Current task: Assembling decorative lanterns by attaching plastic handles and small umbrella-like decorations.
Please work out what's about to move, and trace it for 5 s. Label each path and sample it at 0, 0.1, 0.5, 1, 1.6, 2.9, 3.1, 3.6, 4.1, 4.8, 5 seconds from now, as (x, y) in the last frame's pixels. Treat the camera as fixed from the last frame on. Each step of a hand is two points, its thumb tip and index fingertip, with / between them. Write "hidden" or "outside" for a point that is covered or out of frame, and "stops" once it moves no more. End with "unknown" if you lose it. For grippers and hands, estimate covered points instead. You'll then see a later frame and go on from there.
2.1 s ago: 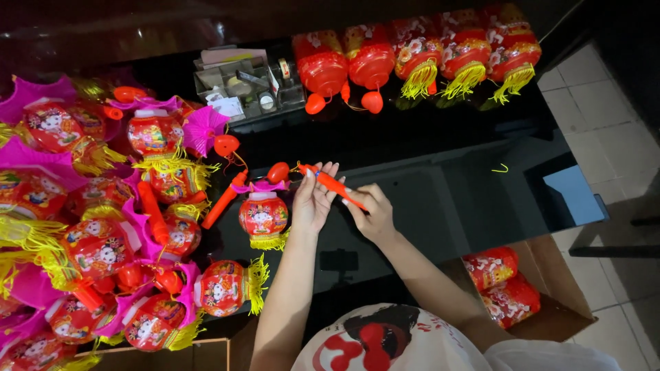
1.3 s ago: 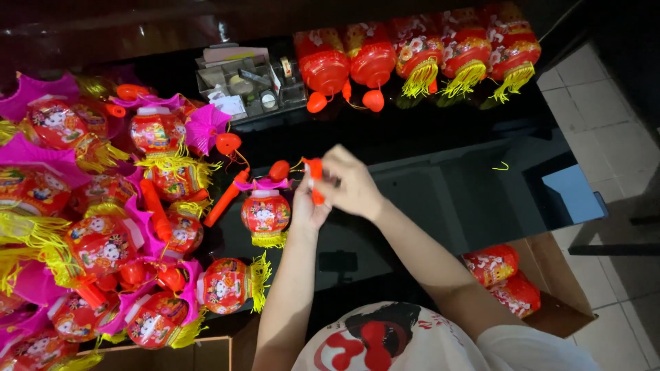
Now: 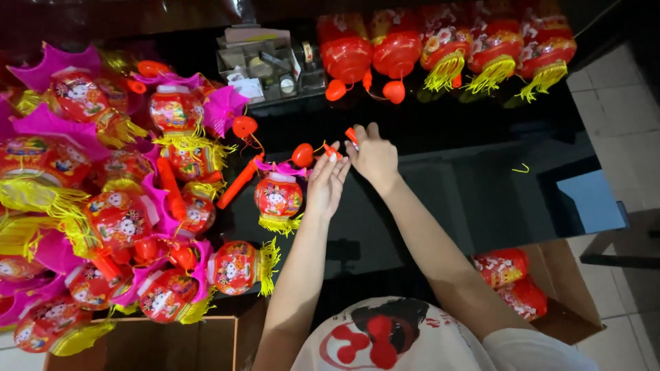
red plastic lantern handle: (353, 137) (359, 136) (378, 180) (353, 180) (358, 179) (355, 179) (351, 172) (354, 178) (359, 176) stops
right hand: (348, 146)/(357, 130) (351, 143)/(361, 127) (372, 184)/(379, 174) (359, 191)/(361, 188) (356, 192)/(366, 187) (356, 189)/(359, 182) (364, 186)/(360, 182) (356, 189)/(360, 182) (357, 186)/(367, 176) (355, 190)/(368, 174) (361, 183)/(367, 176)

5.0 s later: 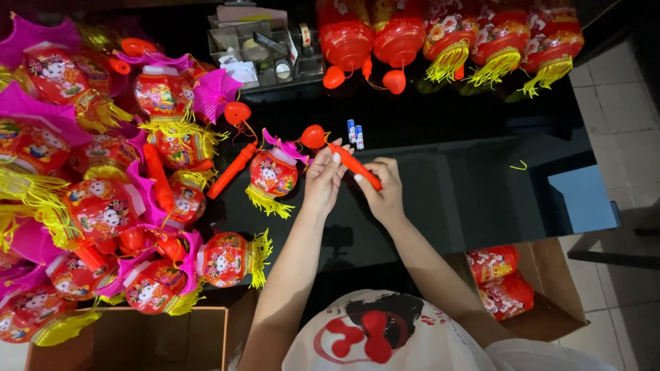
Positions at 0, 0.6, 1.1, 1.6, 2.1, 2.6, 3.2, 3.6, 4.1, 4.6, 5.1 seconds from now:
red lantern with pink roof: (273, 172) (273, 172) (273, 174) (301, 246) (330, 194) (340, 195) (352, 239) (350, 233) (338, 195) (356, 210) (331, 207)
red plastic lantern handle: (357, 167) (356, 167) (364, 159) (383, 151) (412, 145) (394, 157) (404, 194) (397, 179) (391, 164) (393, 163) (397, 161)
left hand: (338, 155)/(340, 141) (338, 155)/(340, 140) (350, 179)/(337, 151) (331, 244)/(277, 157) (334, 196)/(318, 154) (341, 185)/(326, 149) (342, 221)/(357, 214) (358, 238)/(340, 169) (323, 181)/(330, 160) (356, 221)/(336, 163) (332, 193)/(321, 150)
right hand: (357, 176)/(364, 168) (356, 175)/(362, 166) (369, 166)/(372, 156) (405, 164)/(384, 141) (424, 152)/(399, 148) (399, 164)/(382, 160) (401, 213)/(387, 202) (392, 221)/(388, 205) (393, 169)/(383, 168) (355, 154)/(369, 132) (396, 168)/(374, 155)

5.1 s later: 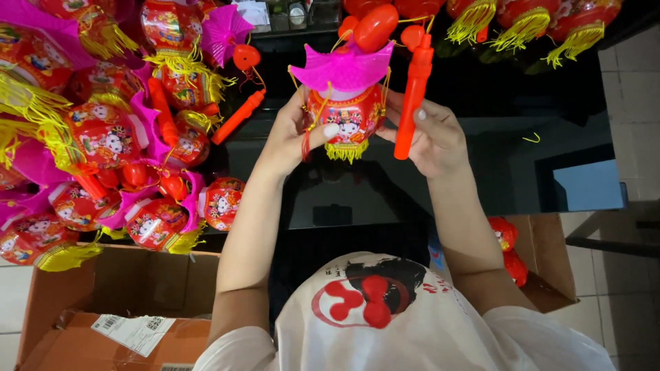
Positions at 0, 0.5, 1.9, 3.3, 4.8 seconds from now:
red lantern with pink roof: (345, 108) (358, 140) (157, 254) hidden hidden
red plastic lantern handle: (412, 98) hidden (159, 227) hidden hidden
red lantern with pink roof and handle: (222, 203) (222, 203) (222, 203) (238, 191) (362, 126)
left hand: (341, 129)/(334, 83) (348, 179)/(336, 98) (134, 261)/(149, 256) (198, 201)/(178, 160) (344, 151)/(332, 140)
right hand: (410, 105)/(389, 91) (404, 151)/(399, 140) (179, 242)/(161, 220) (270, 210)/(257, 163) (350, 169)/(379, 121)

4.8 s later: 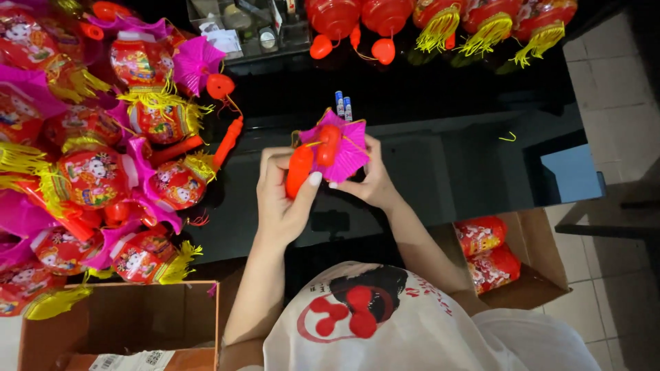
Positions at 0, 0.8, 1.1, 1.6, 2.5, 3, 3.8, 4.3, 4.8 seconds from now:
red lantern with pink roof and handle: (332, 153) (305, 173) (325, 186) (288, 136) (303, 141) (313, 135) (322, 130) (321, 113) (331, 116)
left hand: (318, 177)/(305, 167) (270, 214)/(239, 132) (266, 237)/(293, 143) (291, 159)/(279, 126) (304, 151)/(298, 137) (317, 166)/(286, 125) (309, 159)/(305, 161) (339, 163)/(322, 153) (283, 162)/(262, 139)
right hand: (330, 188)/(353, 139) (343, 186)/(337, 164) (354, 152)/(338, 135) (351, 126)/(342, 120) (339, 152)/(341, 126) (341, 139)/(343, 132) (349, 136)/(353, 134) (343, 122)/(352, 130) (356, 112)/(371, 116)

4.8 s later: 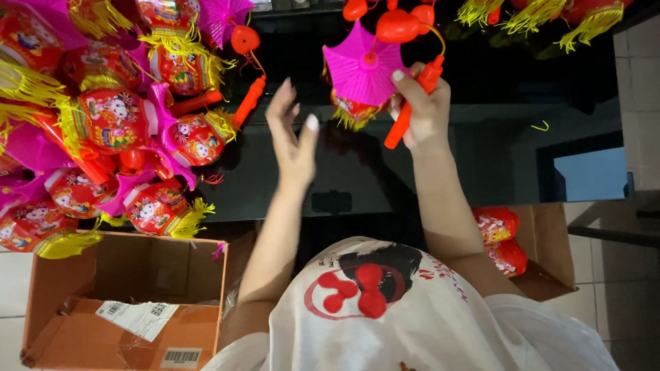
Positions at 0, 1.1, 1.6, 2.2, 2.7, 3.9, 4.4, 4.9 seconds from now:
red lantern with pink roof and handle: (363, 80) (322, 109) (331, 104) (370, 65) (358, 77) (379, 61) (381, 72) (393, 80)
left hand: (311, 120)/(292, 94) (299, 135)/(327, 110) (308, 126)/(345, 109) (347, 148)/(358, 144) (353, 142)/(364, 126) (350, 135)/(362, 122) (343, 121)/(332, 106) (358, 122)/(348, 115)
right hand: (394, 75)/(410, 82) (360, 92)/(364, 91) (340, 125)/(344, 72) (378, 93)/(404, 39) (364, 102)/(394, 44) (392, 88)/(406, 45) (407, 97)/(407, 40) (424, 102)/(427, 51)

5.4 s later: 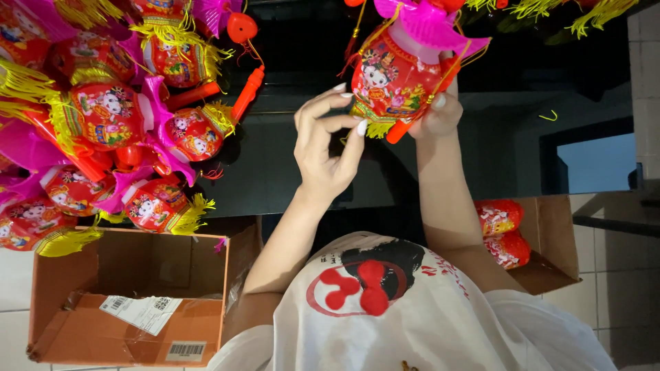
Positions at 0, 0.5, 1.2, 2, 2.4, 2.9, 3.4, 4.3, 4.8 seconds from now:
red lantern with pink roof and handle: (397, 74) (394, 77) (392, 77) (378, 97) (381, 93) (364, 100) (351, 104) (307, 89) (306, 89)
left hand: (360, 123)/(356, 119) (360, 114)/(355, 115) (361, 121)/(350, 107) (399, 155)/(372, 98) (350, 146)/(358, 142) (366, 151)/(344, 85) (364, 136)/(323, 82) (330, 113)/(283, 81) (329, 113)/(285, 79)
right hand: (428, 98)/(428, 43) (429, 95)/(421, 50) (428, 80)/(407, 60) (393, 115)/(393, 60) (388, 132)/(417, 56) (377, 150)/(398, 68) (440, 56)/(445, 68) (412, 77)/(415, 54) (395, 107)/(388, 93)

